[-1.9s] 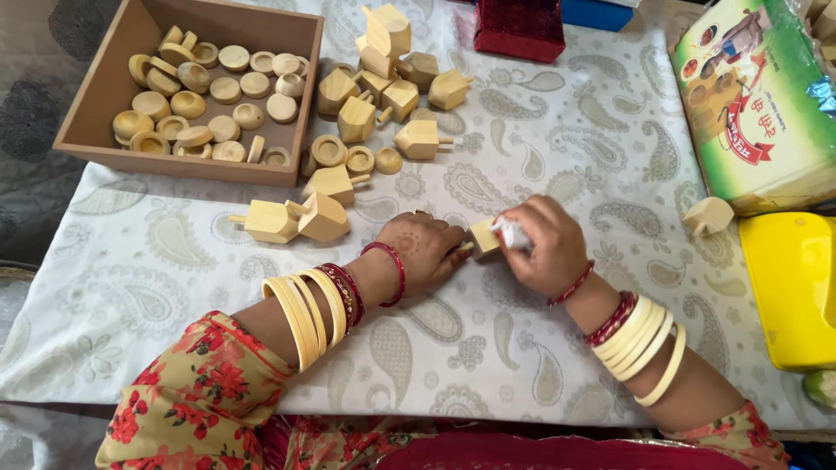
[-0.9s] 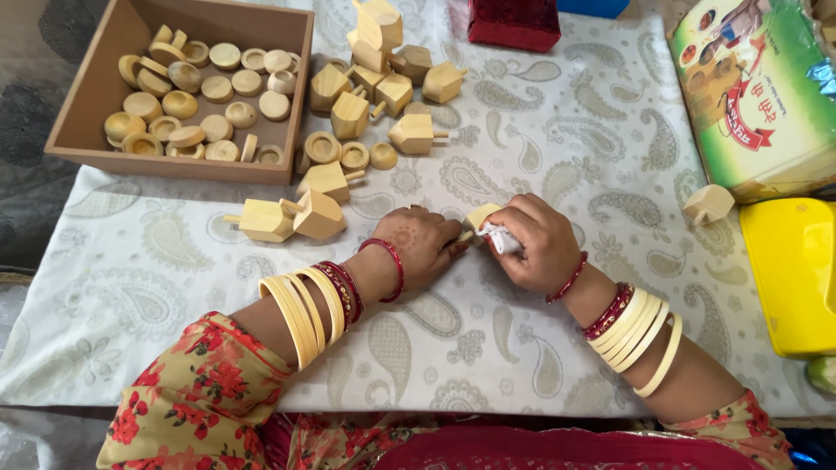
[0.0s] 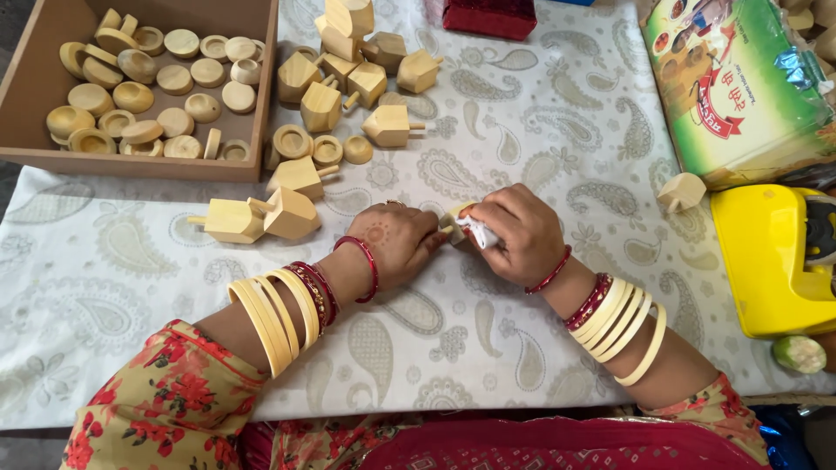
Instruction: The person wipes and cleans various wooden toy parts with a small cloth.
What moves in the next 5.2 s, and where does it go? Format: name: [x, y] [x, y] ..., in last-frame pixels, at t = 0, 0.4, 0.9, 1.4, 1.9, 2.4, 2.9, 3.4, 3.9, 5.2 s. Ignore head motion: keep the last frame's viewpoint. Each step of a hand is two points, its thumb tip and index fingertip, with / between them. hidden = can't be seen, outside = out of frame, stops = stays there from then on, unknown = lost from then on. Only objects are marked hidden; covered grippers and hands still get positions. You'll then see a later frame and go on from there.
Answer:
small white cloth: [478, 232] [490, 209] [474, 240] [481, 233] [496, 206] [483, 215] [483, 232] [486, 232] stops
right hand: [477, 228]/[471, 213] [474, 211]/[484, 199] [470, 238]/[462, 223] [473, 233]/[466, 219] [479, 209]/[480, 185] [469, 218]/[470, 204] [471, 235]/[469, 223] [471, 232]/[472, 228] [473, 235]/[475, 231] [480, 226]/[482, 222]

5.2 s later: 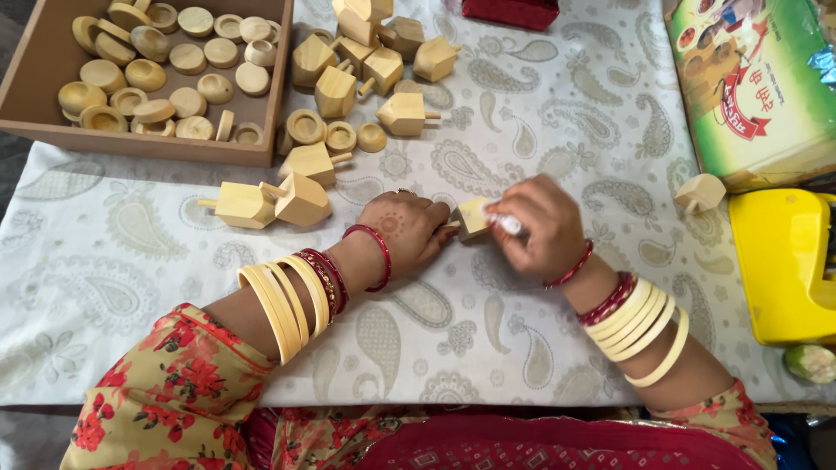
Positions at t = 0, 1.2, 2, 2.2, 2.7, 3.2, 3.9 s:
small white cloth: [504, 222] [492, 195] [529, 148] [554, 116] [508, 129] [527, 123] [512, 123]
wooden spinning top: [473, 217] [444, 161] [495, 136] [503, 137] [500, 146] [507, 142] [497, 139]
left hand: [452, 229]/[433, 225] [421, 174]/[406, 173] [476, 148]/[463, 142] [483, 153]/[469, 146] [486, 159]/[470, 147] [485, 157]/[474, 147] [484, 149]/[466, 150]
right hand: [493, 218]/[495, 215] [486, 200]/[482, 182] [524, 143]/[524, 128] [548, 107]/[551, 97] [521, 135]/[510, 128] [535, 127]/[527, 114] [523, 131]/[516, 121]

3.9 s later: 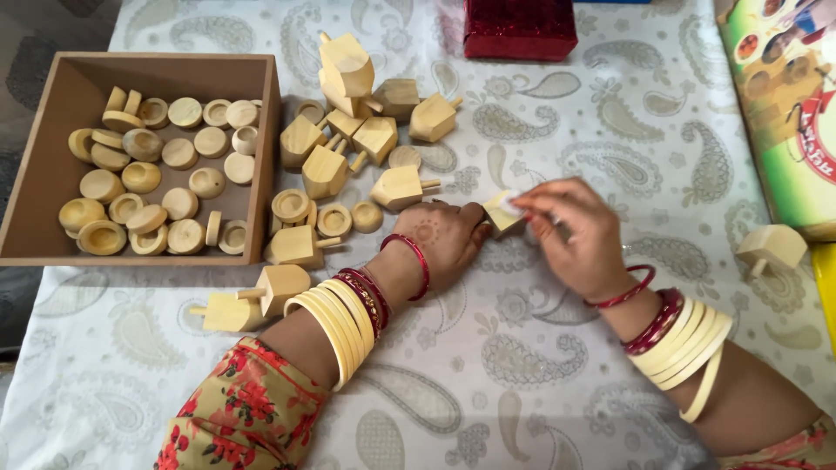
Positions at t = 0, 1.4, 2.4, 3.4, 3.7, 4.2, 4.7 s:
small white cloth: [513, 204] [520, 221] [507, 221] [546, 189] [541, 189] [537, 188] [535, 193]
wooden spinning top: [502, 213] [508, 241] [504, 239] [500, 216] [369, 124] [326, 128] [326, 128]
left hand: [487, 228]/[469, 225] [504, 257]/[488, 253] [499, 253]/[486, 248] [473, 227]/[476, 221] [336, 129]/[330, 126] [285, 122]/[264, 90] [396, 209]/[382, 167]
right hand: [528, 212]/[518, 203] [522, 223]/[520, 221] [518, 223]/[511, 218] [558, 176]/[545, 170] [554, 177]/[540, 173] [550, 179]/[537, 173] [547, 182]/[535, 177]

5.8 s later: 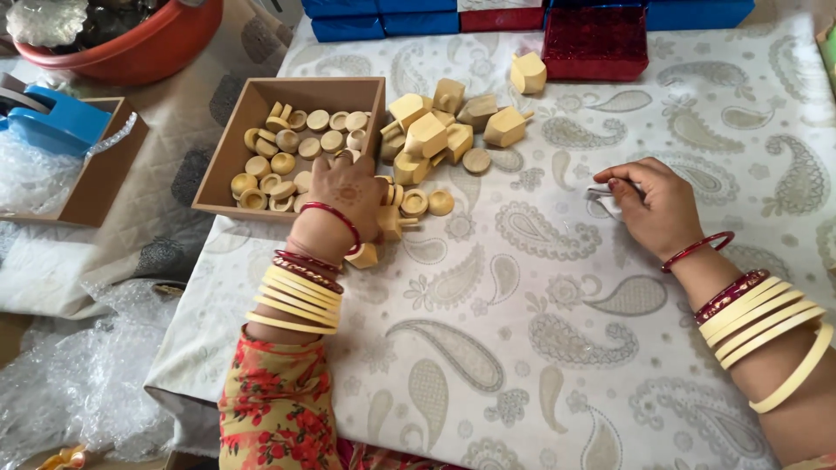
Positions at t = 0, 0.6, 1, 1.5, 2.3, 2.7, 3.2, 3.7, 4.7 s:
wooden spinning top: [387, 223] [420, 124] [475, 103] [466, 109] stops
wooden spinning top: [364, 256] [364, 256] [364, 256] [367, 259] [361, 279] [414, 190] [429, 104] [418, 111] hidden
yellowish wooden spinning top: [316, 263] [316, 263] [316, 263] [326, 276] [343, 295] [385, 214] [393, 149] [400, 90] hidden
left hand: [373, 220]/[373, 199] [424, 146]/[407, 110] [453, 113]/[454, 88] [369, 269]/[359, 234] [373, 286]/[350, 249] [420, 209]/[394, 161] [437, 127]/[419, 79] [433, 65]/[409, 75] [457, 128]/[473, 99]
right hand: [613, 183]/[601, 178] [609, 184]/[597, 180] [599, 185]/[589, 182] [601, 187]/[589, 187] [596, 190]/[583, 188] [596, 191]/[585, 189] [598, 191]/[589, 188] [605, 190]/[591, 187] [598, 193]/[588, 191]

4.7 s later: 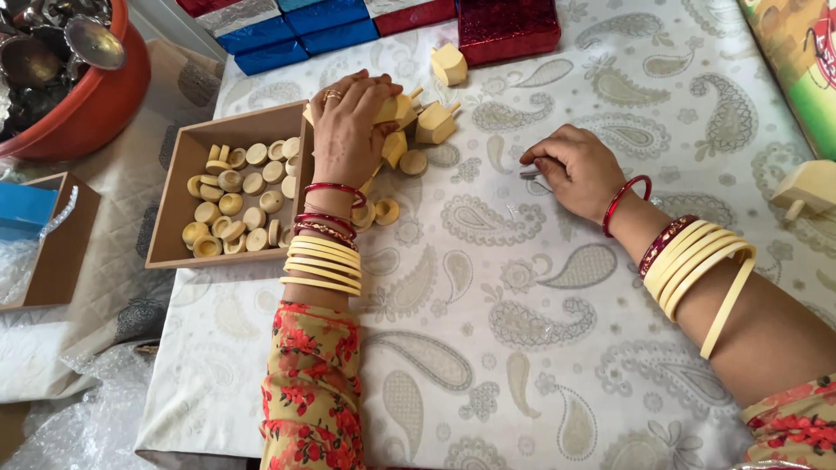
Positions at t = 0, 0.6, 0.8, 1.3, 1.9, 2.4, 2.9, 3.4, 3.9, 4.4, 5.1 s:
small white cloth: [533, 175] [542, 176] [547, 179] [659, 173] [829, 163] [512, 189] [520, 221] [505, 195] [505, 214] [477, 209] [492, 230]
pale wooden spinning top: [809, 188] [809, 188] [809, 188] [809, 188] [597, 204] [492, 212] [493, 191] [484, 209] [479, 226] [493, 226] [488, 207]
left hand: [387, 120]/[394, 89] [387, 83]/[359, 37] [481, 192]/[472, 170] [534, 244]/[539, 225] [521, 251]/[516, 238] [510, 240]/[499, 186] [506, 230]/[495, 174] [512, 235]/[484, 177] [509, 239]/[488, 185] [514, 257]/[510, 203] [518, 246]/[502, 173]
right hand: [537, 162]/[528, 161] [547, 164]/[537, 164] [552, 168]/[542, 170] [586, 142]/[573, 132] [824, 163]/outside [516, 208]/[502, 162] [519, 218]/[506, 210] [498, 218]/[489, 160] [504, 230]/[497, 214] [487, 253]/[474, 214] [508, 231]/[501, 237]

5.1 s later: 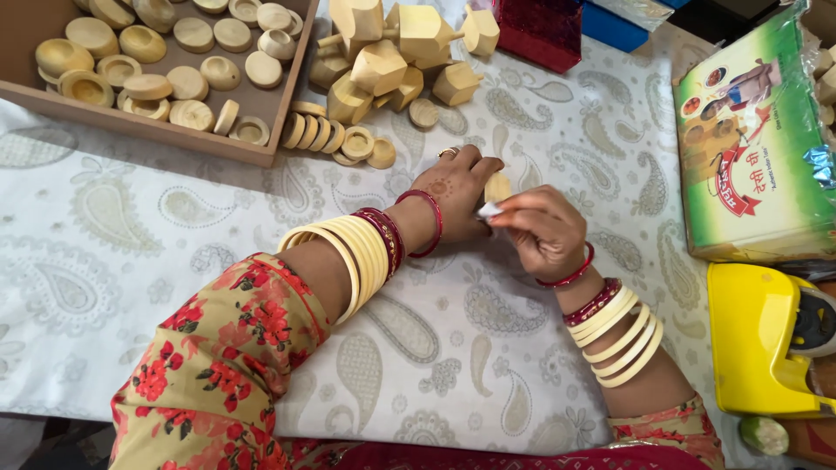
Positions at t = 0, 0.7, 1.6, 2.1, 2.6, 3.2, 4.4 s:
small white cloth: [490, 210] [495, 196] [523, 192] [511, 191] [518, 180] hidden [509, 179]
left hand: [489, 231]/[497, 161] [495, 230]/[486, 159] [493, 227]/[482, 158] [491, 218]/[473, 157] [481, 221]/[504, 177] [467, 199]/[489, 167] [467, 194]/[473, 181]
right hand: [503, 216]/[497, 220] [514, 204]/[500, 196] [523, 195]/[516, 184] [506, 197]/[499, 174] [507, 186]/[514, 157] [487, 209]/[496, 163] [530, 207]/[508, 150]

